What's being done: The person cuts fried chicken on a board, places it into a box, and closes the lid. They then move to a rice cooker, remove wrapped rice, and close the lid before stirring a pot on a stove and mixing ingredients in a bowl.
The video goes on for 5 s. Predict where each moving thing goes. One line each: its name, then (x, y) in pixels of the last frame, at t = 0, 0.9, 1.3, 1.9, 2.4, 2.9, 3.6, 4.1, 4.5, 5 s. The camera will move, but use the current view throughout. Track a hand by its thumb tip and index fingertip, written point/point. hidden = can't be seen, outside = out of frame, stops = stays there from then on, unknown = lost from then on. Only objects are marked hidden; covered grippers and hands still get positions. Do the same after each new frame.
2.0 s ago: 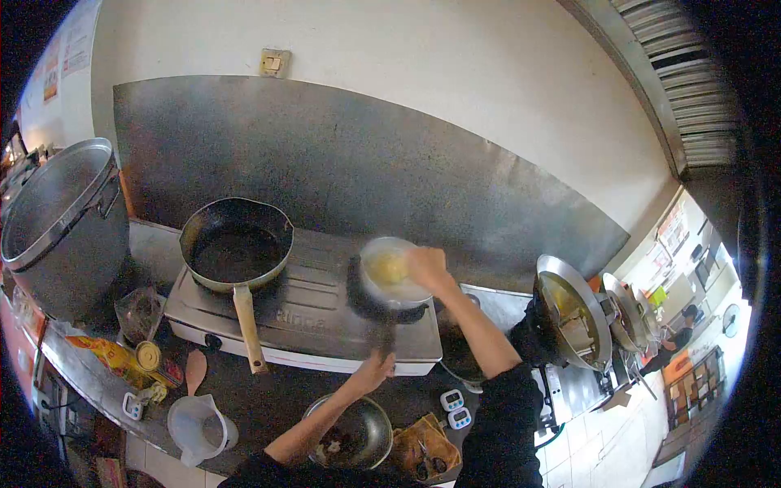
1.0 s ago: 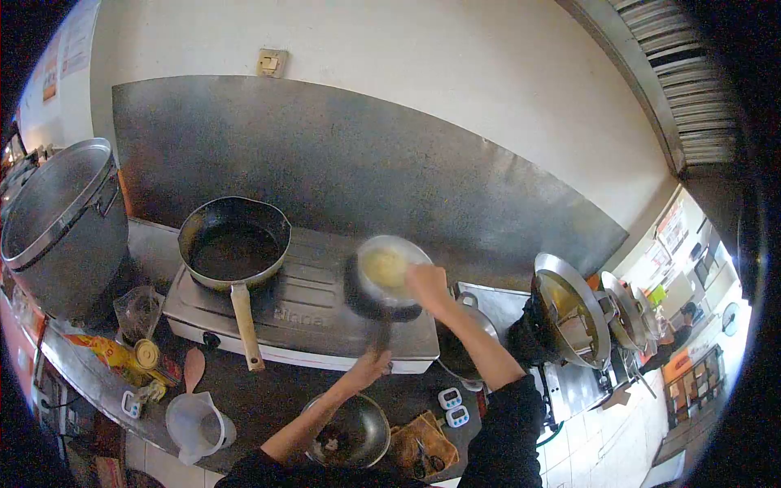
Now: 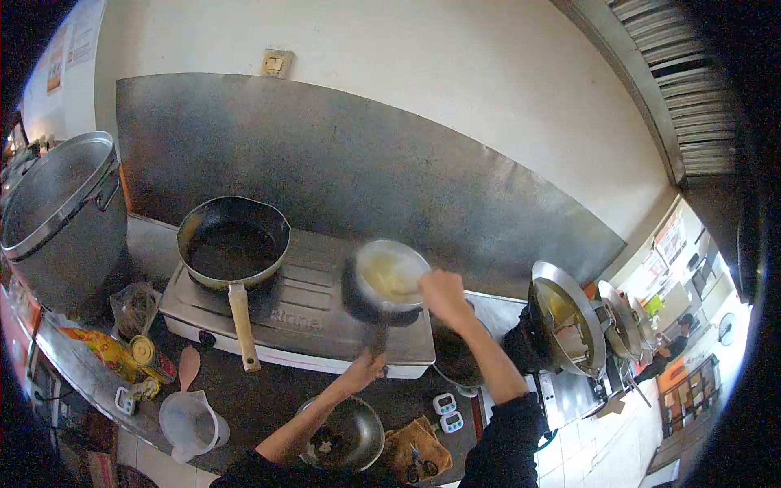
metal fork: (411, 293) (413, 283) (412, 283) (412, 285) (409, 286) (403, 282) (413, 286) (405, 280) (408, 273) (412, 273)
right hand: (427, 290)/(427, 289) (425, 282)/(429, 285) (426, 276)/(431, 278) (424, 280)/(427, 282) (422, 277)/(425, 275) (419, 271)/(423, 269) (421, 279)/(424, 278) (413, 277)/(417, 275) (421, 266)/(425, 267) (425, 270)/(427, 271)

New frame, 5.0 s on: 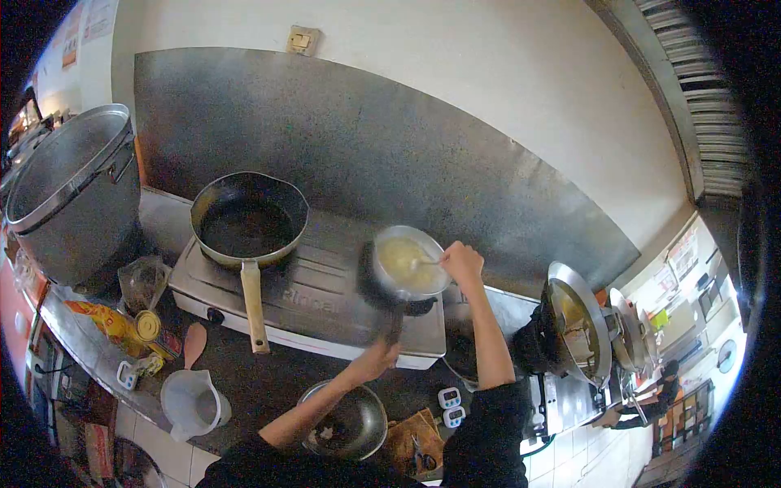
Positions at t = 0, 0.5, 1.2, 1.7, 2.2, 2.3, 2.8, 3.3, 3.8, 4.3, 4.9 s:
metal fork: (431, 262) (428, 276) hidden hidden hidden hidden (459, 265) (426, 264) (426, 266) (451, 280) (414, 250)
right hand: (444, 260)/(446, 261) (440, 274)/(443, 272) (467, 272)/(464, 264) unknown

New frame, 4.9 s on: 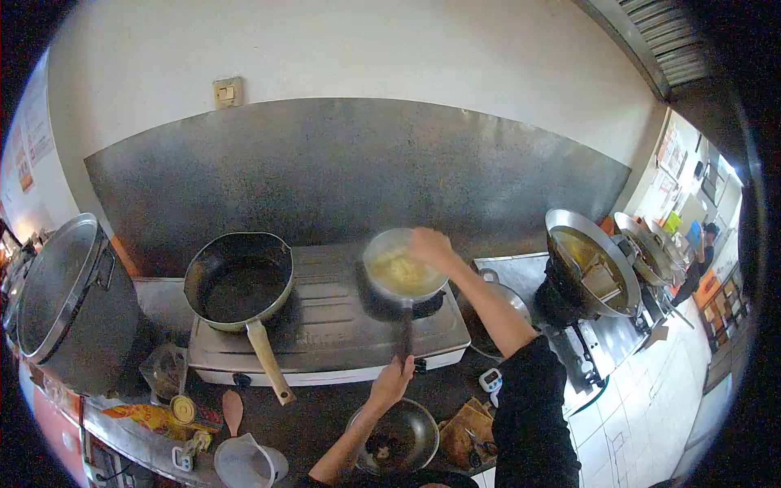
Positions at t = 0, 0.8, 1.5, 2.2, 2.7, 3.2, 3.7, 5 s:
metal fork: (403, 255) (419, 261) (433, 261) (417, 273) (419, 269) (423, 255) (446, 269) (426, 263)
right hand: (412, 250)/(416, 242) (432, 261)/(436, 260) (443, 261)/(449, 259) (411, 279)/(421, 271) (429, 266)/(435, 262) (429, 263)/(437, 256) (453, 261)/(460, 256) (431, 261)/(432, 259)

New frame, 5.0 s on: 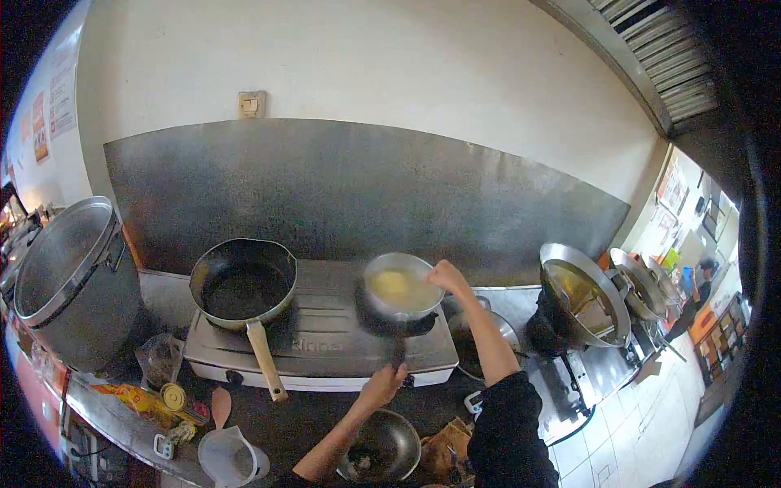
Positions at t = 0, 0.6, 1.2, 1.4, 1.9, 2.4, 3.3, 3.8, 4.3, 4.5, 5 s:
metal fork: (421, 284) (449, 293) (406, 267) (409, 270) (419, 276) (418, 290) (424, 291) (439, 282) (405, 280) (433, 270) (412, 292)
right hand: (426, 283)/(427, 281) (450, 283)/(456, 281) (418, 267)/(422, 265) (405, 277)/(413, 269) (430, 272)/(435, 273) (428, 281)/(433, 284) (435, 293)/(442, 295) (449, 272)/(456, 273) (425, 280)/(430, 281) (441, 269)/(446, 271) (423, 295)/(427, 296)

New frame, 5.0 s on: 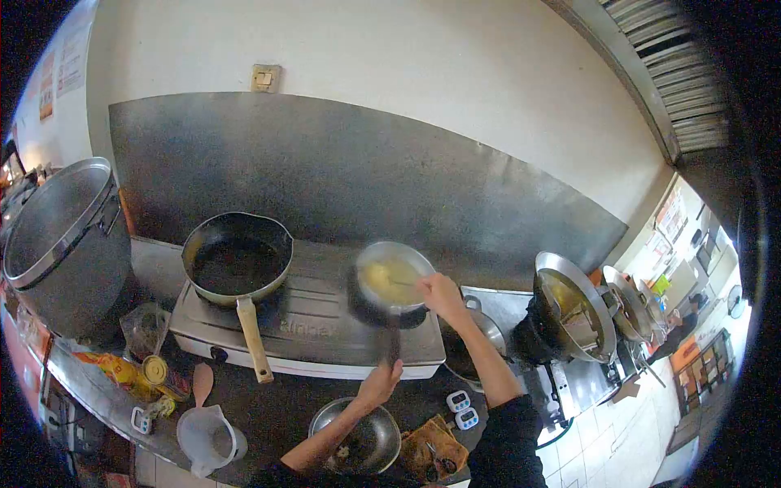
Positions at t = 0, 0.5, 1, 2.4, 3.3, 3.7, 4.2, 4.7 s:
metal fork: (409, 284) (405, 295) (415, 287) (445, 315) (365, 433) (333, 446) (334, 442) (323, 428)
orange cloth: (432, 449) (432, 449) (432, 449) (432, 449) (432, 449) (432, 449) (440, 458) (457, 419)
black-handled scissors: (437, 461) (437, 461) (437, 461) (437, 461) (428, 466) (422, 419) (411, 403) (411, 403)
left hand: (400, 365)/(391, 368) (401, 364)/(393, 363) (401, 365)/(393, 367) (398, 366)/(392, 362) (376, 457)/(383, 456) (345, 462)/(350, 464) (345, 458)/(349, 461) (333, 451)/(338, 454)
right hand: (420, 288)/(423, 289) (420, 294)/(423, 294) (427, 293)/(433, 295) (460, 332)/(455, 332) (428, 469)/(443, 452) (425, 435)/(436, 414) (423, 472)/(438, 455) (458, 431)/(475, 410)

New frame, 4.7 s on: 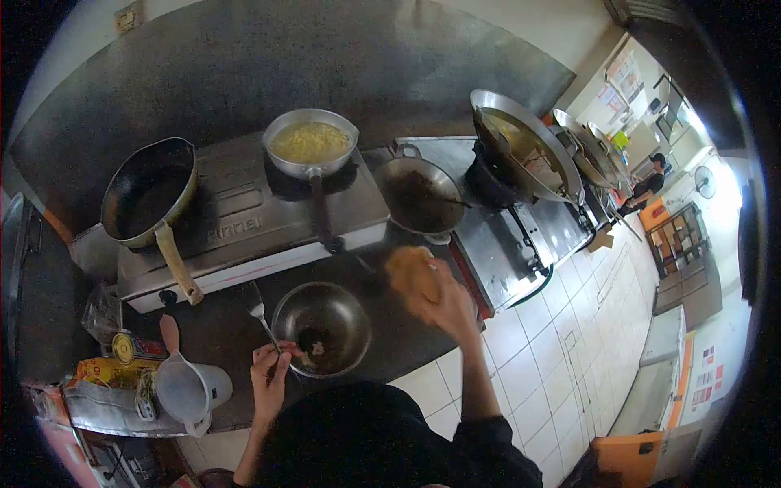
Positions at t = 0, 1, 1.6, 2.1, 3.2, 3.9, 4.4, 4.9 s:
metal fork: (269, 331) (255, 329) (258, 327) (256, 328) (264, 323) (248, 364) (271, 363) (310, 288)
orange cloth: (416, 279) (378, 207) (349, 225) (369, 218) (344, 221) (256, 255) (401, 304) (418, 331)
left hand: (288, 355)/(297, 356) (271, 350)/(281, 351) (272, 342)/(280, 342) (272, 344)/(280, 346) (282, 344)/(292, 348) (265, 384)/(275, 385) (285, 385)/(294, 385) (330, 320)/(340, 308)
right hand: (419, 294)/(432, 265) (361, 212)/(361, 198) (341, 236)/(337, 217) (358, 233)/(354, 213) (332, 229)/(332, 211) (263, 274)/(239, 261) (389, 305)/(394, 282) (337, 328)/(328, 327)

